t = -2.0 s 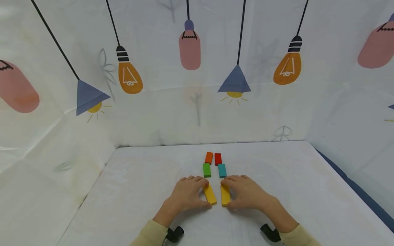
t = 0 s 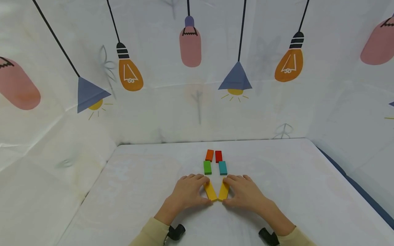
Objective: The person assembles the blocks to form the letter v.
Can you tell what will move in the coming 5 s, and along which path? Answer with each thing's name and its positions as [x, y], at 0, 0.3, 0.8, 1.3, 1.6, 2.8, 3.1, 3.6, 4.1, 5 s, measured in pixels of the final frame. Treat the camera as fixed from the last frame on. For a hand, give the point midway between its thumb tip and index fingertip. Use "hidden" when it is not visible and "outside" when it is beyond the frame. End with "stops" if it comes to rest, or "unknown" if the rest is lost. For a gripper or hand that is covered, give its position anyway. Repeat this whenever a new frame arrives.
left hand: [211, 195] [212, 195] [212, 195] [212, 195] [212, 195] [220, 205] [223, 211] stops

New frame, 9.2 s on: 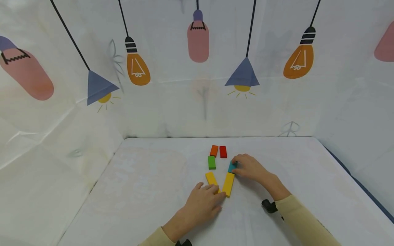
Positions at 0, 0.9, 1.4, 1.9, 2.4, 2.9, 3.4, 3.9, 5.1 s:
right hand: [233, 170] [233, 170] [233, 170] [233, 170] [233, 168] [233, 161] [231, 155] [228, 152] [222, 154]

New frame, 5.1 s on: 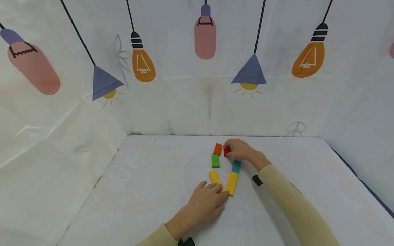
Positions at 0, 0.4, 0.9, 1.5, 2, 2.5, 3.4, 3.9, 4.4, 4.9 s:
red block: [227, 151] [227, 150] [227, 151] [229, 150] [232, 149] [236, 149] [239, 152] stops
right hand: [227, 153] [225, 153] [228, 154] [231, 153] [233, 152] [236, 152] [241, 155] stops

